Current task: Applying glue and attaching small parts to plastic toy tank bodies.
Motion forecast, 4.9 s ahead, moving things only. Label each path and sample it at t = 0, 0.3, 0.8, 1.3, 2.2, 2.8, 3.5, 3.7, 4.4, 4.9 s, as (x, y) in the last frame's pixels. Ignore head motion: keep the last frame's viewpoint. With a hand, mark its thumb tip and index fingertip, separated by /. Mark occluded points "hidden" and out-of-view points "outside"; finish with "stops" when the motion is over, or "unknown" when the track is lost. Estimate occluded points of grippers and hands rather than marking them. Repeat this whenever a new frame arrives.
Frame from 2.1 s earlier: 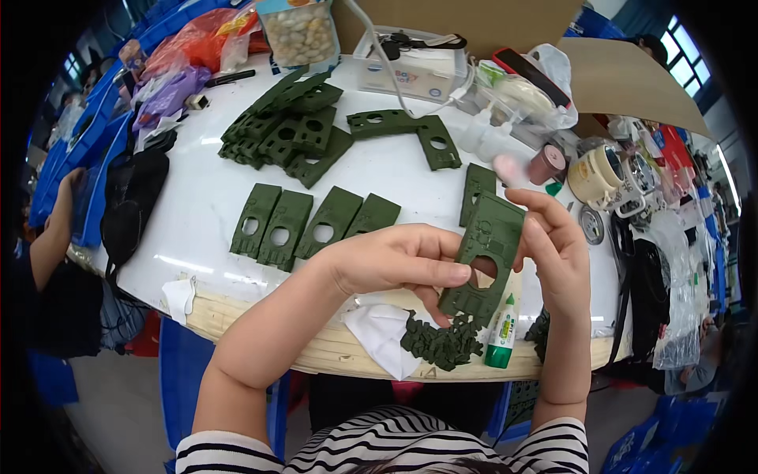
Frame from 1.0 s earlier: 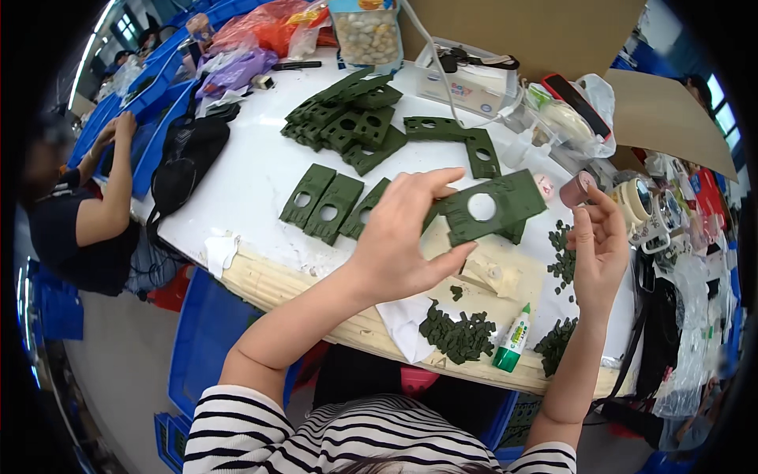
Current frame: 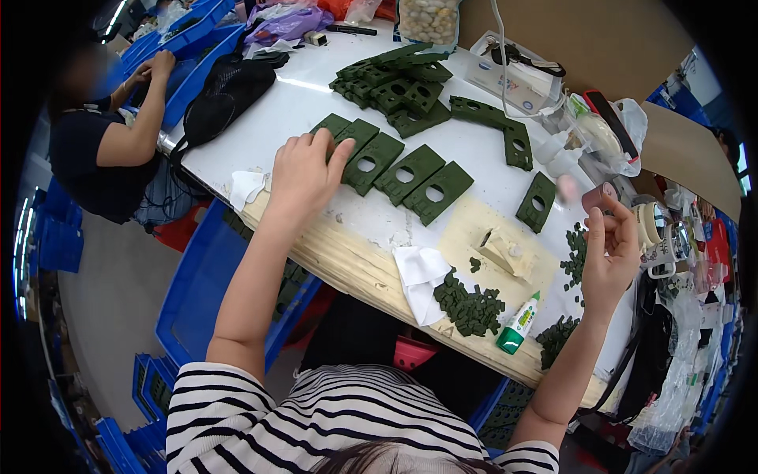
green toy tank body: (327, 129) (331, 128) (336, 126) (344, 127) (323, 120) (198, 255) (211, 242) stops
bunch of green toy tank bodies: (373, 162) (373, 162) (379, 168) (370, 174) (347, 169) (223, 275) (237, 263) (238, 262) (231, 263) (231, 263)
left hand: (345, 144)/(328, 147) (383, 155)/(336, 146) (390, 184)/(338, 165) (365, 198)/(331, 155) (332, 191)/(307, 143) (225, 284)/(200, 270) (241, 276)/(216, 255) (240, 274)/(217, 255) (214, 251)/(211, 249) (209, 250)/(208, 245)
right hand: (596, 211)/(602, 201) (593, 212)/(598, 201) (590, 210)/(597, 196) (588, 208)/(595, 196) (578, 207)/(585, 189) (584, 241)/(590, 217) (596, 300)/(603, 275) (594, 300)/(601, 276) (583, 303)/(590, 279) (576, 305)/(586, 280)

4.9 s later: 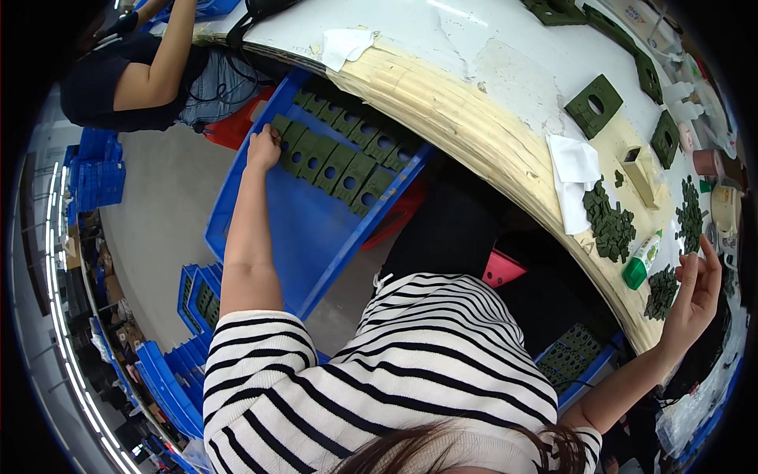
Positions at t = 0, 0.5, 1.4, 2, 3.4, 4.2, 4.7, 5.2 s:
green toy tank body: (593, 107) (593, 107) (593, 107) (593, 107) (593, 107) (294, 215) (334, 224) hidden
left hand: (275, 139)/(273, 135) (275, 142)/(264, 130) (318, 168)/(291, 152) (288, 146)/(266, 154) (579, 103)/(569, 42) (295, 237)/(278, 202) (332, 246)/(323, 215) outside

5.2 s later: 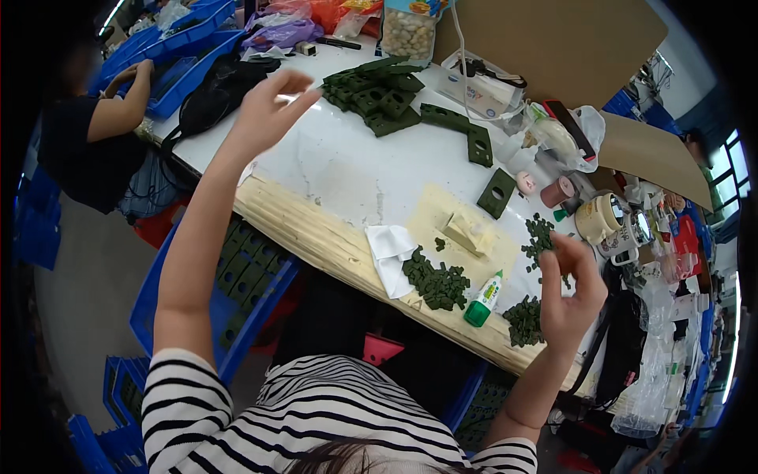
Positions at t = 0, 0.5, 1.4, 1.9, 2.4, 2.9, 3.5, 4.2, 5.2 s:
green toy tank body: (379, 65) (391, 70) (456, 191) (473, 183) (474, 188) (476, 187) (473, 183) (473, 194) (473, 198)
white and green glue bottle: (484, 300) (484, 300) (494, 300) (589, 221) (539, 200) (538, 197) (683, 322) (576, 216) (552, 208)
left hand: (314, 93)/(307, 84) (388, 67)/(370, 62) (441, 206)/(468, 162) (464, 205)/(481, 156) (464, 213)/(480, 155) (466, 216)/(475, 144) (468, 207)/(481, 161) (466, 217)/(479, 172) (467, 220)/(482, 178)
right hand: (547, 255)/(556, 239) (556, 223)/(562, 219) (504, 309)/(499, 291) (579, 210)/(584, 215) (551, 200)/(536, 186) (551, 196)/(531, 185) (684, 367)/(691, 312) (566, 224)/(579, 214) (539, 210)/(548, 199)

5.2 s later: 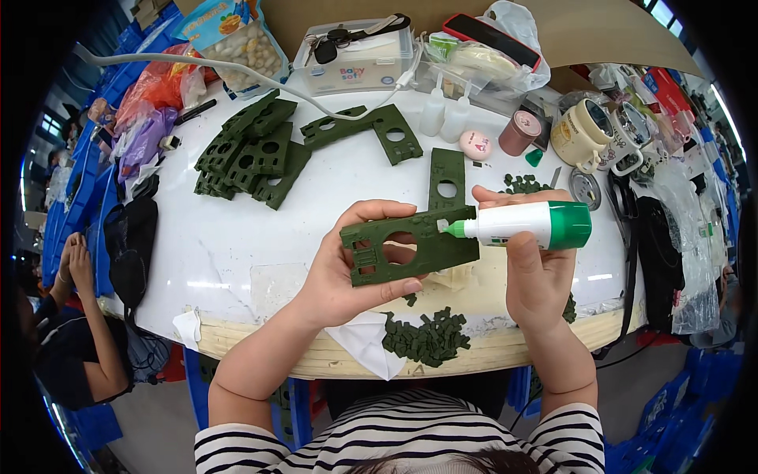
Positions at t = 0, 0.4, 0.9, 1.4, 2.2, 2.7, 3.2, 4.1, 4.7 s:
green toy tank body: (410, 245) (410, 247) (410, 249) (409, 247) (408, 245) (400, 243) (423, 286) (428, 296) (427, 296)
white and green glue bottle: (525, 225) (519, 225) (517, 228) (519, 224) (514, 227) (522, 219) (512, 236) (489, 244) (491, 241)
right hand: (506, 238)/(512, 202) (501, 237)/(512, 203) (502, 238)/(510, 206) (508, 236)/(512, 204) (496, 241)/(502, 207) (544, 225)/(514, 201) (510, 258)/(503, 212) (480, 268)/(481, 221) (486, 264)/(481, 222)

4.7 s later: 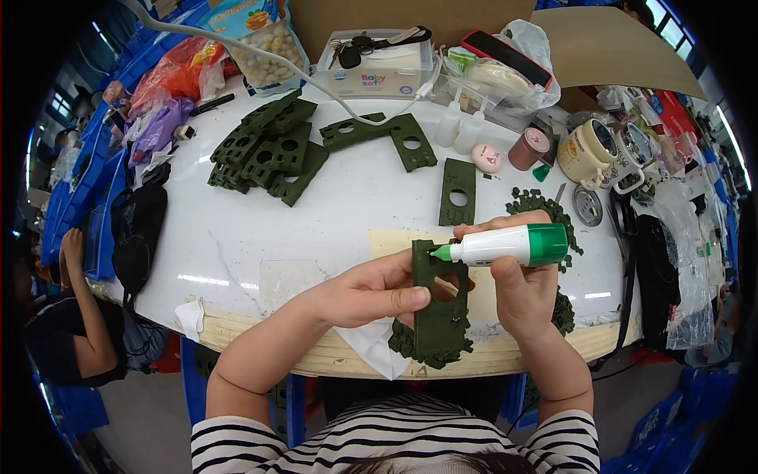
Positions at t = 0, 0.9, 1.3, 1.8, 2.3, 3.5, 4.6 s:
green toy tank body: (439, 296) (436, 293) (437, 291) (438, 287) (444, 288) (443, 287) (357, 206)
white and green glue bottle: (503, 245) (500, 251) (500, 251) (529, 230) (527, 232) (525, 235) (546, 218)
right hand: (500, 265)/(495, 228) (481, 271)/(492, 231) (495, 268)/(492, 232) (541, 236)/(516, 213) (530, 242)/(517, 213) (532, 248)/(516, 219) (572, 217)/(537, 199)

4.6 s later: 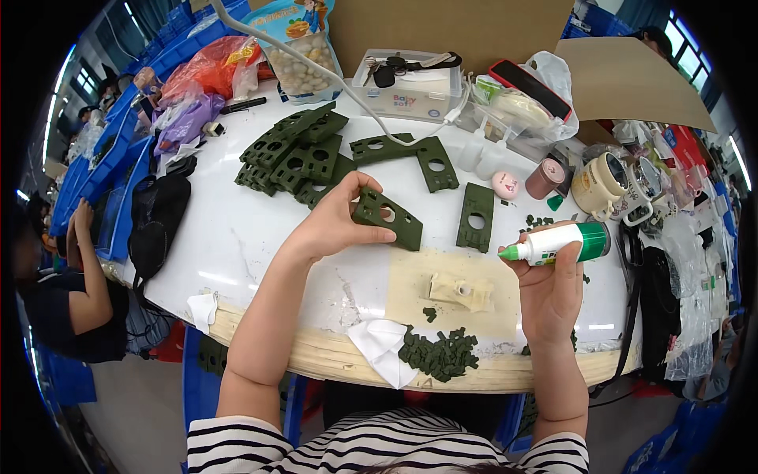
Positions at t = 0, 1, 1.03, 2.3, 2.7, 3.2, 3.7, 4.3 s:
green toy tank body: (388, 219) (373, 240) stops
green toy tank body: (302, 123) (309, 126) (310, 126) (454, 278) stops
white and green glue bottle: (557, 244) (553, 243) (552, 243) (542, 255) stops
left hand: (391, 240)/(382, 198) (314, 143)/(294, 142) (313, 144)/(292, 140) (442, 306)/(453, 250) (442, 306)/(450, 246) stops
right hand: (580, 244)/(549, 226) (572, 242)/(551, 224) (572, 243)/(551, 224) (541, 260)/(537, 239) (538, 265)/(536, 240) (533, 266)/(536, 241) (539, 265)/(537, 241) (532, 268)/(536, 245)

